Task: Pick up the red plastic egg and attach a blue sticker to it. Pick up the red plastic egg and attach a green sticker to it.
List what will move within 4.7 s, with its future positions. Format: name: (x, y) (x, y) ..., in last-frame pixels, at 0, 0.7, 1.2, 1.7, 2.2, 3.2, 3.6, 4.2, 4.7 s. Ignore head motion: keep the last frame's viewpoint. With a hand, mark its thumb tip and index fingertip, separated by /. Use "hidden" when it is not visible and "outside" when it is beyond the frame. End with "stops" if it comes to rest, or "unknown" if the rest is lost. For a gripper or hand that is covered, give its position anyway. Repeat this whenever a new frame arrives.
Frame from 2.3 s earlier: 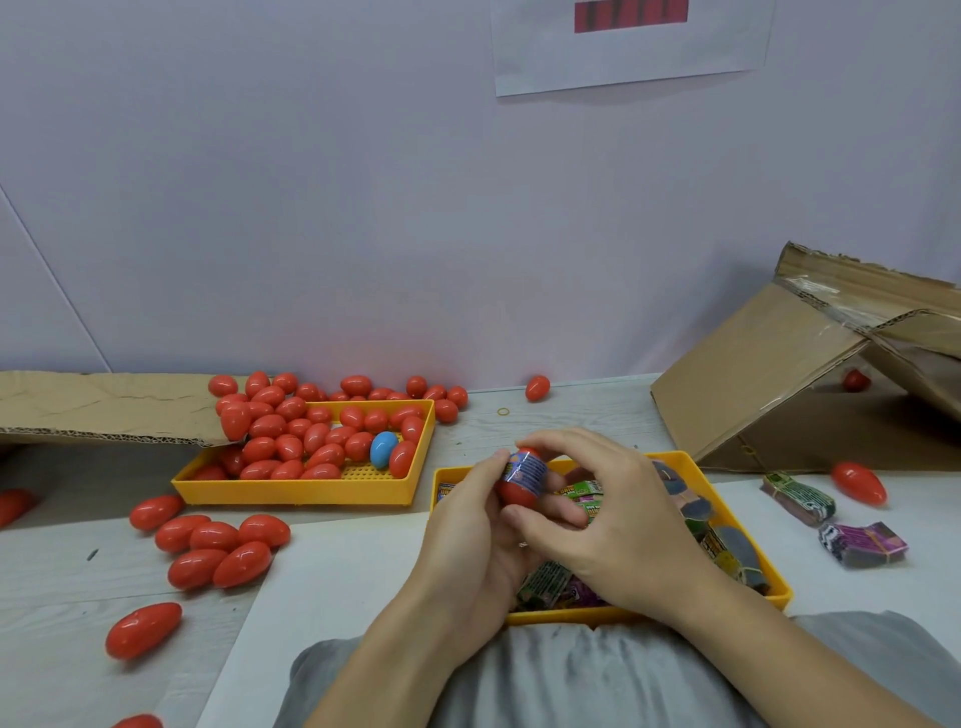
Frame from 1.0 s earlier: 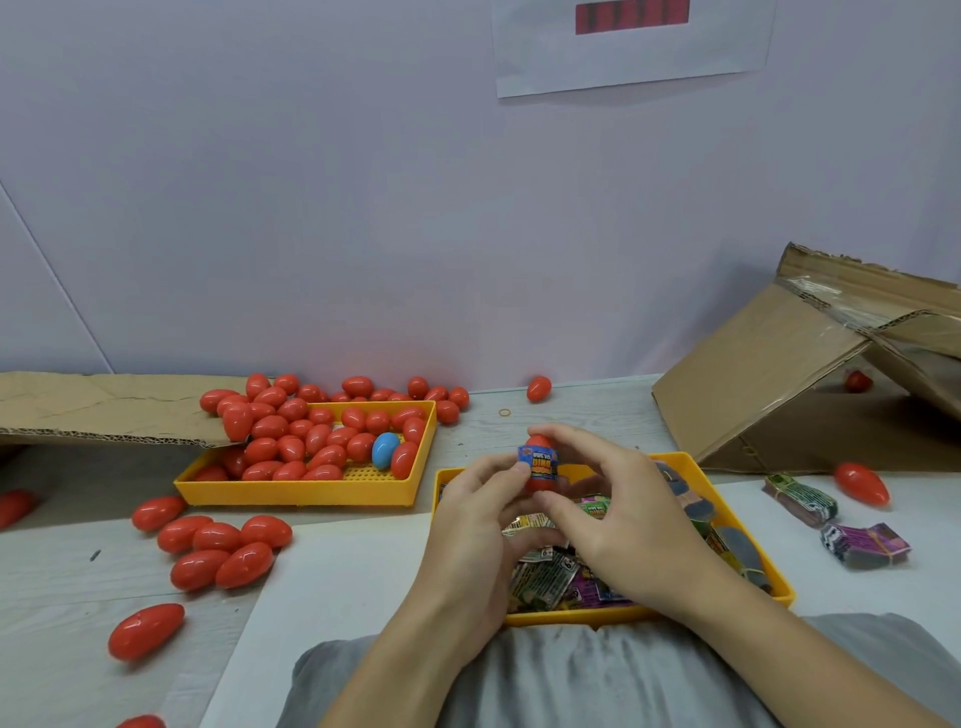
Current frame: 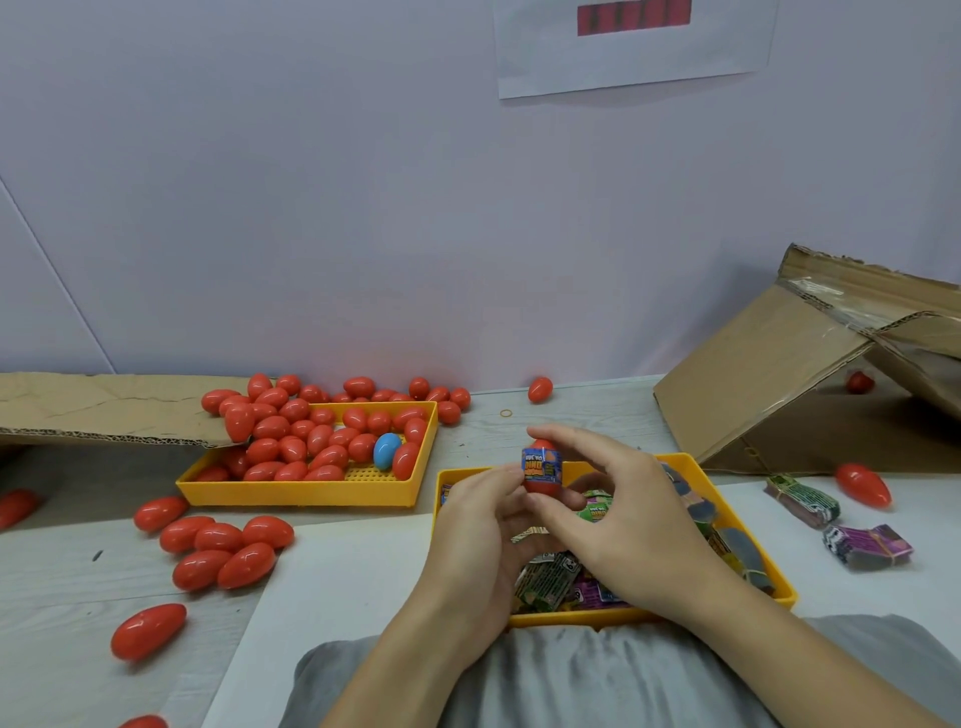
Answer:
red plastic egg with blue label: (542, 468) (542, 466) (541, 463) (530, 465) (596, 409) hidden hidden hidden hidden
red plastic egg: (862, 485) (862, 485) (862, 485) (862, 485) (862, 485) (852, 479) (849, 478) (555, 476) (516, 470)
left hand: (522, 467)/(564, 472) (520, 461)/(568, 473) (531, 468)/(559, 464) (545, 466)/(532, 476) (537, 456)/(544, 466) (531, 467)/(553, 477) (532, 472)/(556, 480) (532, 452)/(554, 468) (535, 464)/(523, 445)
right hand: (525, 493)/(520, 426) (523, 495)/(532, 433) (525, 490)/(523, 430) (525, 496)/(513, 434) (599, 409)/(593, 403) (838, 442)/(786, 448) (826, 476)/(825, 460) (555, 465)/(534, 442) (521, 500)/(507, 441)

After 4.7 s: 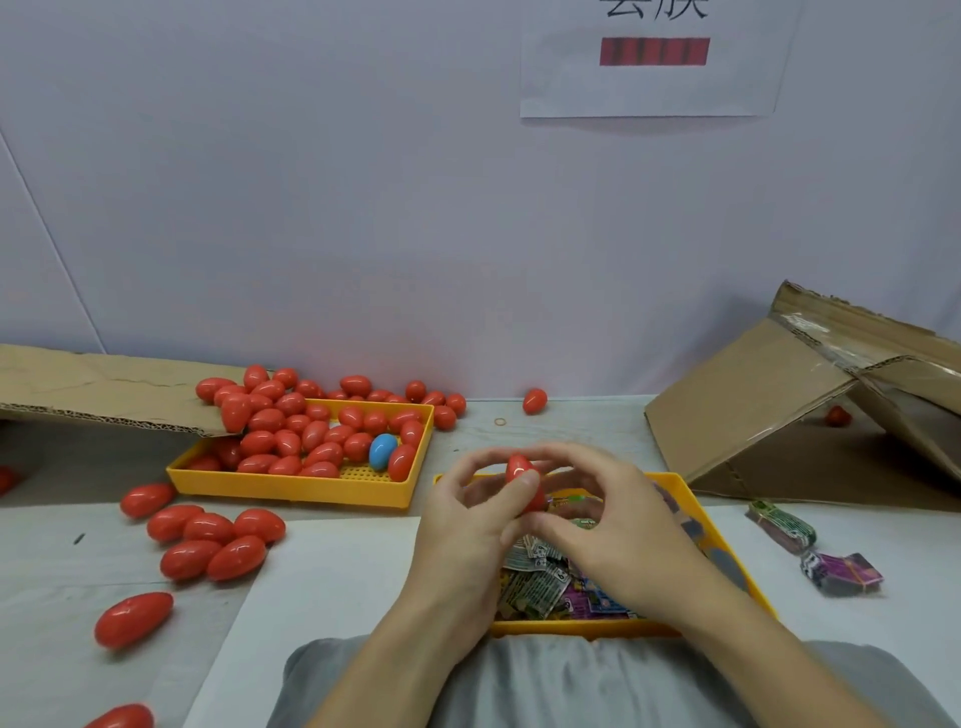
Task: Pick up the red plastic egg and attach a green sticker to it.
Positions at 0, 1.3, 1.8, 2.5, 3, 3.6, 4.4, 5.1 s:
red plastic egg: (524, 480) (534, 474) (529, 488) (467, 489) (471, 490) (474, 490) (488, 493) (505, 503)
green printed sticker sleeve: hidden hidden hidden (553, 539) (548, 545) (550, 517) (573, 461) (556, 484)
left hand: (536, 476)/(525, 457) (515, 472)/(532, 459) (512, 470)/(550, 465) (458, 472)/(491, 455) (459, 474)/(493, 460) (464, 471)/(494, 463) (525, 478)/(528, 475) (552, 484)/(553, 502)
right hand: (521, 510)/(512, 451) (516, 499)/(523, 443) (507, 514)/(514, 457) (566, 491)/(551, 497) (542, 525)/(534, 530) (546, 505)/(553, 510) (582, 448)/(566, 464) (551, 463)/(553, 501)

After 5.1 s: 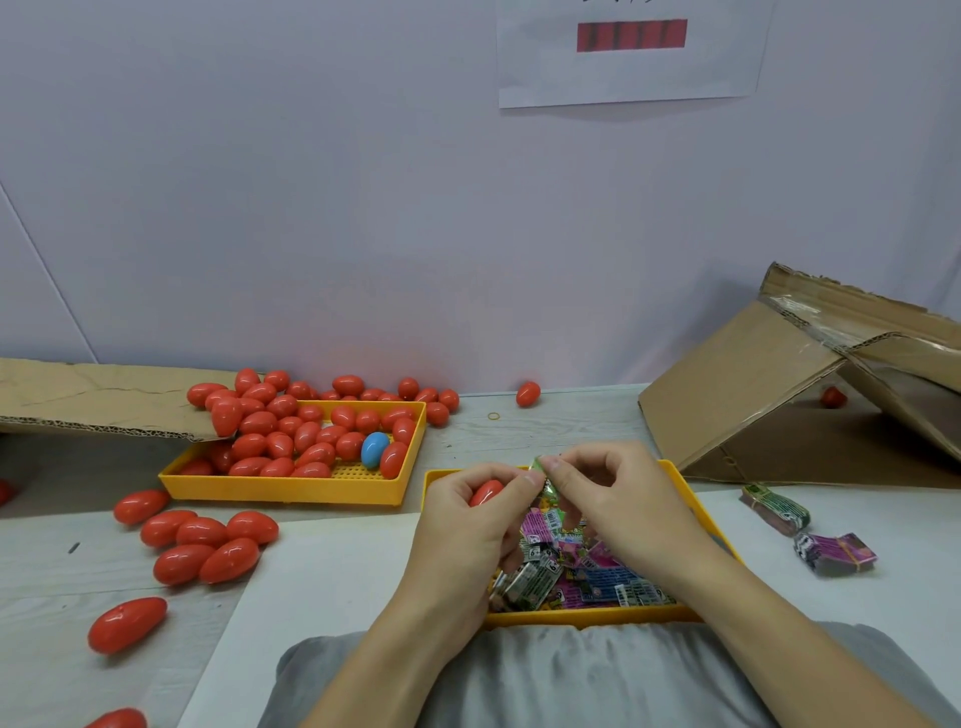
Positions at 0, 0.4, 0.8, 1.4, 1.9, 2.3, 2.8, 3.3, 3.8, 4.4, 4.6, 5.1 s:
red plastic egg: (486, 494) (470, 489) (473, 492) (479, 504) (492, 499) (506, 486) (512, 476) (517, 479) (509, 478) (514, 479) stops
green printed sticker sleeve: (542, 474) (527, 469) (527, 457) (555, 444) (550, 455) (547, 459) (545, 456) (534, 460) (529, 463) (535, 463) stops
left hand: (539, 474)/(540, 492) (515, 453)/(523, 496) (523, 455)/(537, 489) (481, 451)/(510, 461) (484, 490)/(514, 466) (512, 468)/(514, 456) (524, 469)/(524, 455) (535, 489)/(520, 460) (529, 477)/(505, 448) (531, 473)/(520, 460) (540, 484)/(514, 454) (547, 492)/(517, 455)
right hand: (538, 453)/(540, 491) (546, 438)/(538, 483) (546, 443)/(533, 455) (560, 438)/(550, 453) (557, 452)/(553, 456) (553, 450)/(549, 445) (550, 441)/(547, 435) (541, 455)/(541, 448) (536, 472)/(535, 460) (536, 459)/(539, 459) stops

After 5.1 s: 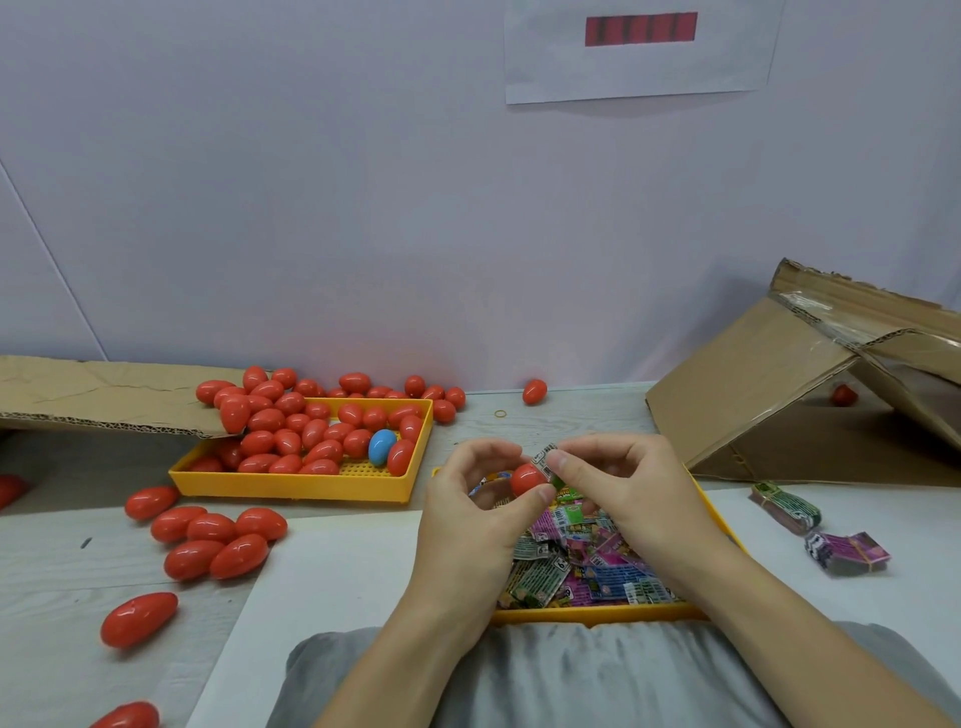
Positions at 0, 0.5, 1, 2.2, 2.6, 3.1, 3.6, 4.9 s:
red plastic egg: (527, 480) (529, 481) (527, 483) (523, 478) (506, 471) (505, 470) (516, 471) (529, 474)
green printed sticker sleeve: (547, 462) (550, 464) (548, 466) (540, 458) (525, 455) (520, 451) (522, 450) (529, 461)
left hand: (556, 489)/(526, 452) (559, 491)/(530, 457) (559, 493)/(533, 459) (554, 468)/(542, 454) (524, 460)/(521, 454) (508, 454)/(502, 448) (507, 456)/(507, 451) (533, 458)/(536, 456)
right hand: (548, 453)/(542, 452) (556, 455)/(536, 450) (551, 461)/(537, 465) (543, 456)/(543, 456) (546, 462)/(539, 445) (540, 470)/(529, 451) (505, 496)/(527, 448) (512, 500)/(522, 457)

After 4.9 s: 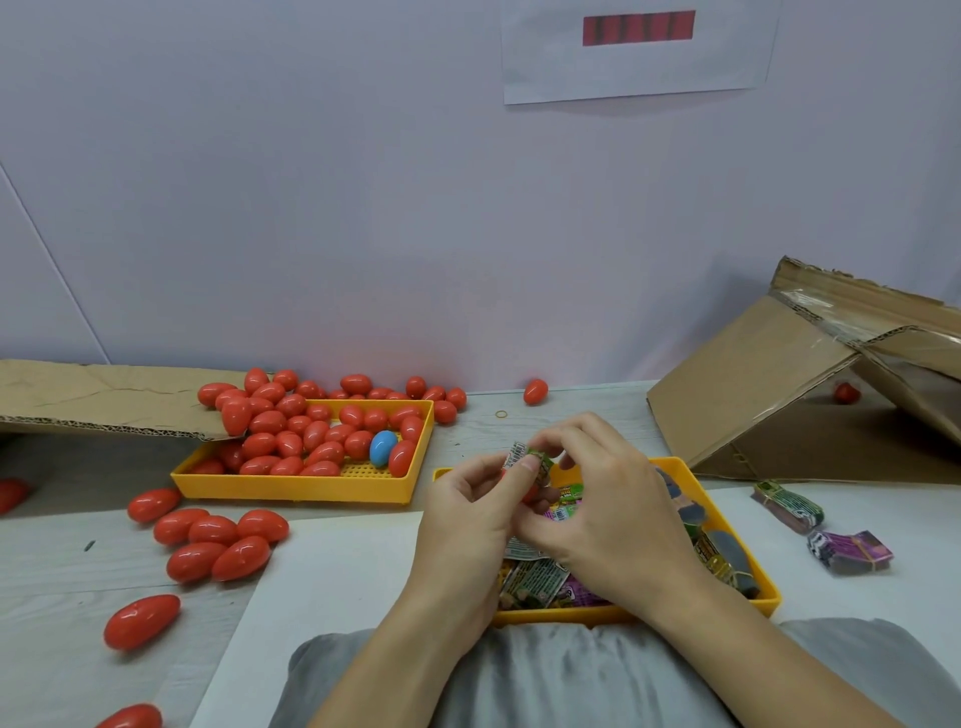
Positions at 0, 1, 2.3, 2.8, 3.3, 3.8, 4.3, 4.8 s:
red plastic egg: (529, 474) (525, 479) (534, 483) (533, 489) (532, 488) (508, 477) (521, 480) (511, 485)
green printed sticker sleeve: (529, 461) (528, 459) (554, 463) (549, 469) (545, 473) (521, 459) (531, 462) (516, 469)
left hand: (533, 458)/(536, 456) (513, 448)/(530, 451) (572, 480)/(544, 464) (574, 486)/(544, 457) (570, 483)/(556, 466) (535, 465)/(515, 450) (546, 474)/(530, 463) (539, 457)/(549, 501)
right hand: (511, 501)/(522, 457) (505, 499)/(519, 455) (557, 450)/(554, 455) (551, 456)/(548, 462) (549, 463)/(540, 465) (516, 503)/(521, 451) (515, 514)/(529, 456) (512, 515)/(514, 458)

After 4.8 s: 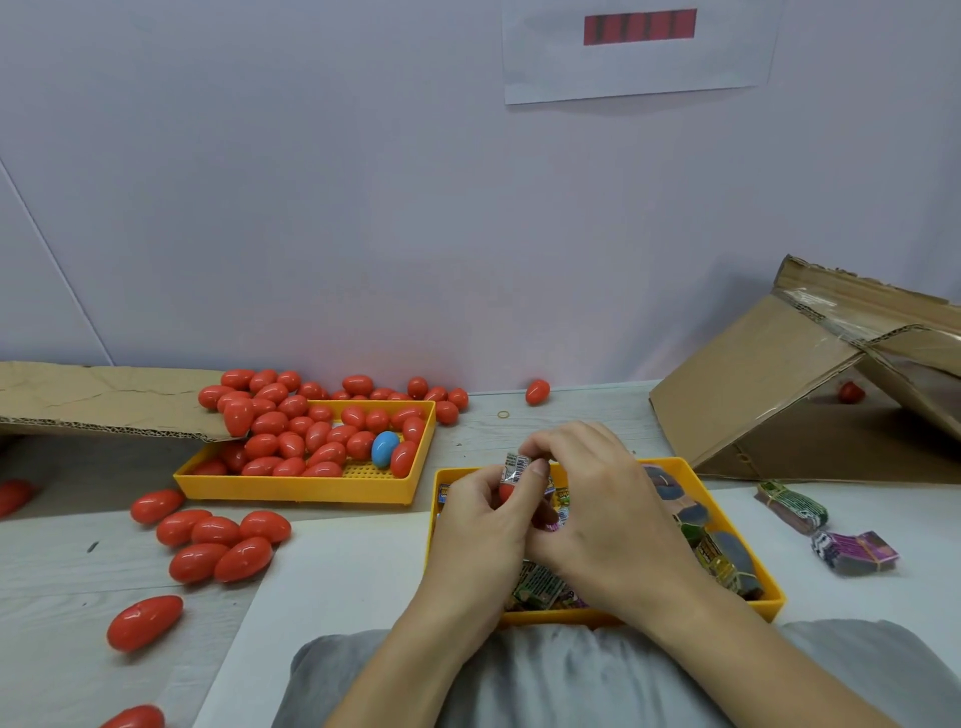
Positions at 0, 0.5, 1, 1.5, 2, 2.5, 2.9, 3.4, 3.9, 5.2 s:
red plastic egg: (514, 486) (530, 489) (523, 477) (524, 488) (527, 485) (533, 456) (529, 471) (530, 463) (531, 455) (522, 477)
green printed sticker sleeve: (518, 470) (516, 461) (532, 459) (533, 472) (534, 473) (533, 463) (531, 471) (530, 465) (531, 452) (523, 474)
left hand: (542, 458)/(552, 502) (532, 450)/(563, 490) (522, 444)/(556, 470) (531, 449)/(565, 463) (531, 449)/(566, 481) (546, 449)/(573, 494) (537, 451)/(568, 493) (514, 440)/(567, 469) (510, 450)/(536, 456) (518, 471)/(573, 489)
right hand: (515, 516)/(517, 459) (518, 510)/(515, 454) (505, 504)/(508, 445) (506, 517)/(504, 453) (512, 509)/(506, 456) (530, 486)/(514, 428) (525, 501)/(505, 444) (516, 493)/(516, 430) (530, 481)/(520, 425) (501, 510)/(509, 441)

